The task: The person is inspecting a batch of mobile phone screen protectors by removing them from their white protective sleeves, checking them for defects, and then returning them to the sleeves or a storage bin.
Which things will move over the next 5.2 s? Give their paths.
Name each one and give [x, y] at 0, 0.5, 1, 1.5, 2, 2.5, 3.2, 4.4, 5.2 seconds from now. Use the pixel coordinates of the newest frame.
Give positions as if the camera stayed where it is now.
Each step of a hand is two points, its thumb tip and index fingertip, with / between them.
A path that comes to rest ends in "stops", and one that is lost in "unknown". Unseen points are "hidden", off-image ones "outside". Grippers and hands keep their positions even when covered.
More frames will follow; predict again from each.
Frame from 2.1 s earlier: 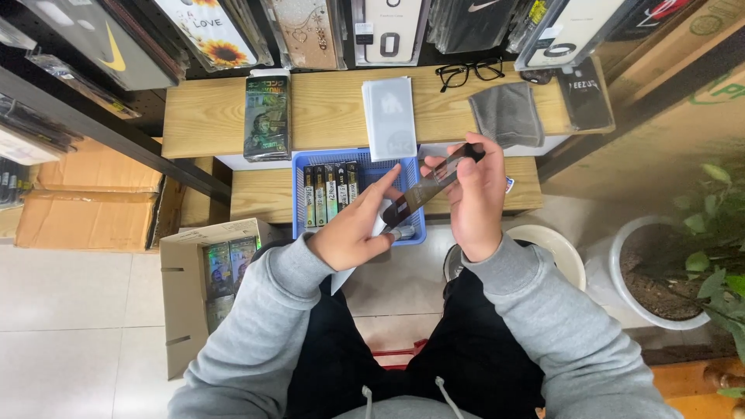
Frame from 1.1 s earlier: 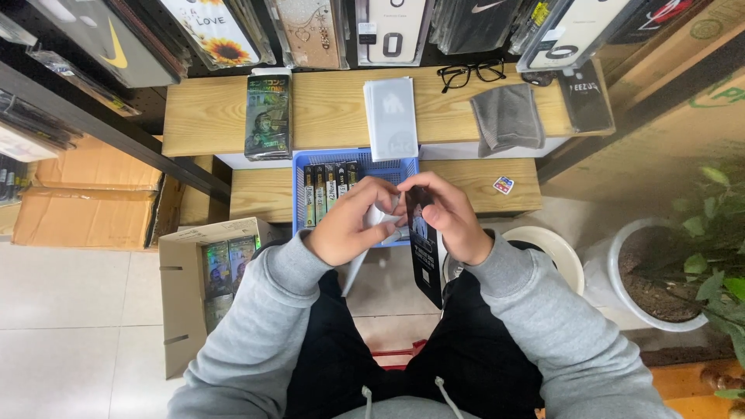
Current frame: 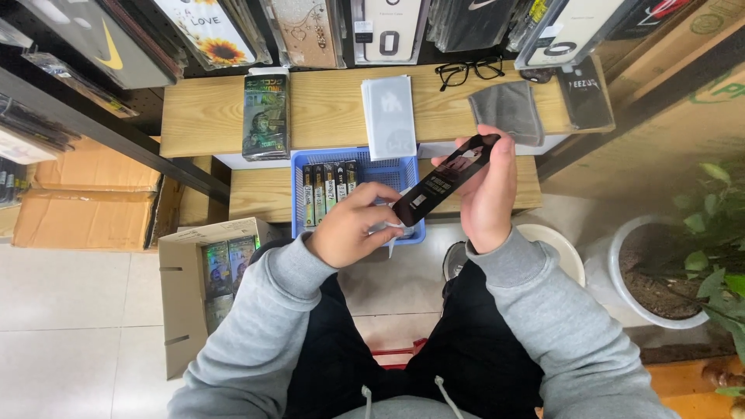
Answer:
black screen protector: [446, 179] [440, 181] [433, 187] [434, 193] [443, 237] [438, 249] [430, 249] [452, 180] [435, 186]
white protective sleeve: [392, 239] [395, 263] [398, 273] [416, 290] [398, 279] [391, 244] [385, 216] [386, 218] [379, 233]
left hand: [400, 228]/[394, 227] [404, 231]/[394, 229] [407, 240]/[397, 232] [407, 246]/[398, 247] [392, 229]/[386, 230] [402, 232]/[388, 195] [398, 235]/[399, 193] [405, 236]/[398, 190] [412, 241]/[401, 182]
right hand: [510, 141]/[482, 131] [489, 139]/[481, 131] [461, 151]/[460, 137] [469, 143]/[453, 139] [456, 178]/[403, 184] [440, 207]/[398, 198] [438, 227]/[394, 204] [514, 176]/[497, 134] [471, 183]/[471, 145]

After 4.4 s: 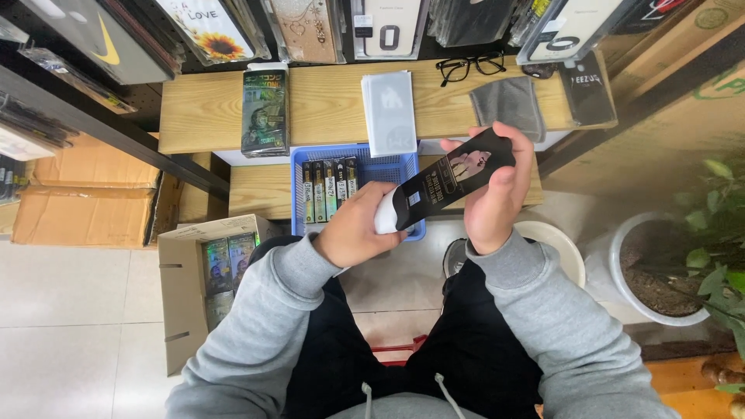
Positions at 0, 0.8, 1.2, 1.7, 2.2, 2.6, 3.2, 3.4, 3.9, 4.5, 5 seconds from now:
black screen protector: [452, 177] [435, 183] [406, 196] [433, 184] [448, 175] [458, 172] [420, 184] [419, 187] hidden hidden hidden
white protective sleeve: [385, 215] [379, 231] [354, 273] [374, 251] [382, 241] [390, 236] [385, 226] [384, 225] [385, 229] [400, 202] [404, 216]
left hand: [405, 234]/[398, 187] [411, 238]/[400, 179] [407, 238]/[390, 169] [382, 216]/[397, 174] [392, 205]/[392, 199] [390, 199]/[394, 201] [378, 191]/[381, 194] [374, 189]/[378, 192] [381, 190]/[384, 195] [406, 232]/[416, 201] [402, 207]/[407, 211]
right hand: [514, 173]/[498, 130] [471, 180]/[471, 142] [415, 189]/[425, 152] [474, 162]/[457, 134] [491, 157]/[479, 129] [514, 156]/[488, 121] [427, 202]/[402, 160] [409, 220]/[397, 163] [394, 222]/[394, 167] [409, 182]/[413, 146] [419, 174]/[429, 142]

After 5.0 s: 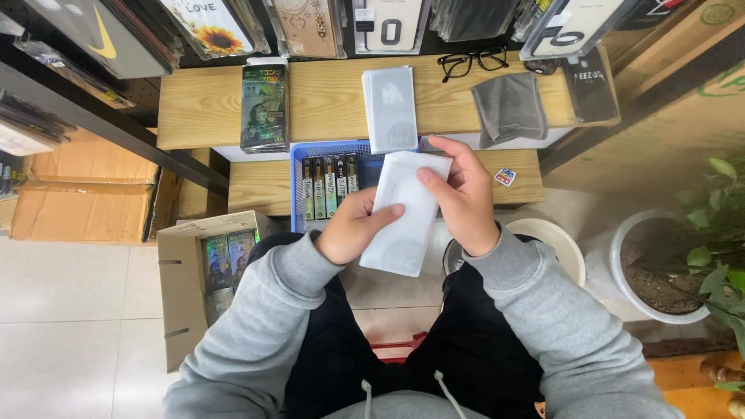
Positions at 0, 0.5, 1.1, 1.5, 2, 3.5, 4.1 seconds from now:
white protective sleeve: [405, 213] [362, 183] [351, 198] [378, 217] [401, 216] [403, 223] [407, 242]
left hand: [403, 204]/[408, 208] [339, 164]/[354, 183] [298, 155]/[314, 167] [353, 168]/[359, 179] [391, 201]/[385, 189] [374, 194]/[380, 194] [387, 221]/[358, 227]
right hand: [420, 171]/[431, 138] [368, 240]/[378, 261] [370, 253]/[379, 271] [371, 222]/[369, 236] [393, 186]/[404, 211] [401, 196]/[399, 203] [390, 211]/[396, 221]

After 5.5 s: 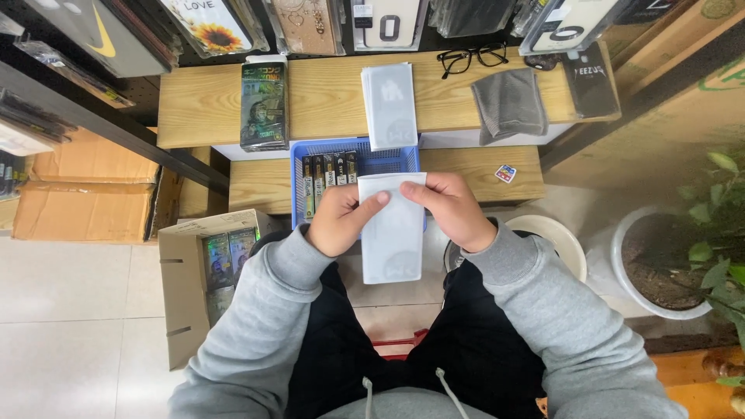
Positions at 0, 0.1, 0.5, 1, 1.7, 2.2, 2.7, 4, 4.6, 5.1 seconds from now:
white protective sleeve: [392, 228] [377, 227] [372, 234] [365, 219] [377, 172] [403, 192] [381, 121] [274, 101] [263, 101] [257, 100]
left hand: [388, 193]/[380, 216] [379, 187]/[372, 212] [371, 180]/[382, 191] [345, 162]/[354, 170] [368, 170]/[372, 178] [407, 200]/[393, 196] [379, 129]/[371, 125] [279, 97]/[261, 85] [277, 104]/[249, 88] [284, 113]/[251, 92]
right hand: [407, 187]/[405, 200] [397, 194]/[398, 208] [396, 193]/[396, 216] [367, 239]/[370, 245] [366, 212]/[367, 240] [416, 152]/[403, 177] [404, 86]/[395, 113] [394, 126]/[397, 106] [399, 128]/[400, 105] [376, 136]/[401, 101]

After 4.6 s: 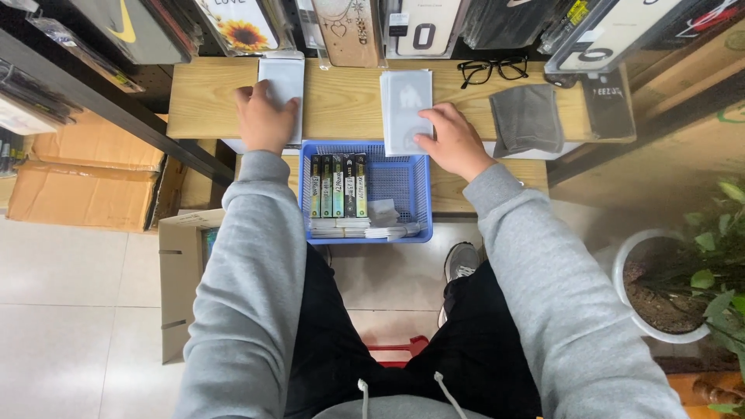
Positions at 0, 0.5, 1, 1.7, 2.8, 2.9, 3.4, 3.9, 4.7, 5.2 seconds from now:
white protective sleeve: [407, 111] [407, 111] [407, 111] [407, 111] [401, 111] [401, 112] [411, 111] [398, 137] [401, 205] [397, 198]
left hand: [295, 104]/[267, 85] [300, 114]/[269, 89] [303, 112]/[267, 86] [403, 163]/[402, 133] [390, 155]/[395, 129] [390, 156]/[395, 130] [398, 163]/[403, 109] [400, 130]/[367, 66] [376, 180]/[428, 150] [358, 175]/[430, 188]
right hand: [418, 138]/[420, 115] [396, 146]/[423, 112] [402, 143]/[430, 112] [422, 125]/[430, 119] [418, 121]/[420, 120] [418, 123]/[419, 121] [395, 161]/[393, 157] [400, 188]/[398, 190] [384, 250]/[400, 257] [383, 235]/[389, 231]

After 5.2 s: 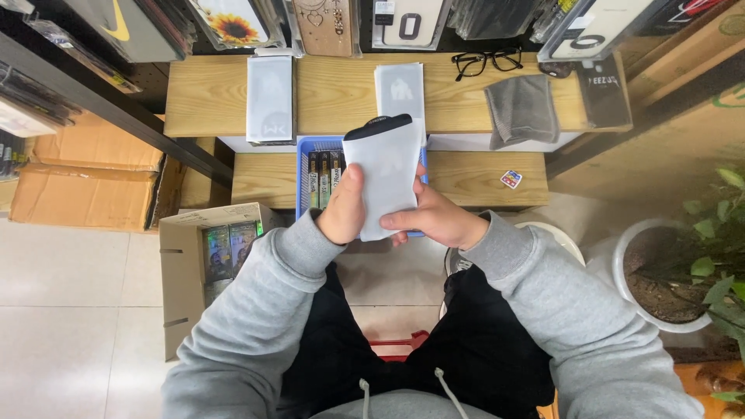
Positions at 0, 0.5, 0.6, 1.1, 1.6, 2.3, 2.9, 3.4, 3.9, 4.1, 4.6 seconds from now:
white protective sleeve: [385, 182] [375, 180] [380, 191] [396, 224] [403, 250] [410, 265] [391, 279] [362, 258] [347, 244] [345, 244] [327, 228]
black screen protector: [378, 126] [372, 120] [388, 130] [426, 167] [451, 165] [474, 159] [411, 216] [392, 227] [375, 208] [372, 205] [346, 188]
left hand: [349, 162]/[422, 175] [363, 159]/[400, 154] [377, 155]/[401, 146] [405, 191]/[419, 177] [426, 223]/[446, 214] [417, 222]/[459, 244] [392, 186]/[447, 217] [368, 172]/[427, 195] [344, 156]/[406, 166] [333, 162]/[390, 162] [300, 150]/[367, 145]
right hand: [378, 224]/[384, 220] [407, 174]/[399, 175] [429, 147]/[415, 141] [430, 148]/[424, 161] [481, 116]/[460, 119] [544, 94]/[491, 94] [454, 140]/[412, 149] [428, 170]/[403, 136] [400, 194]/[380, 152] [389, 213]/[367, 168] [365, 298]/[328, 252]

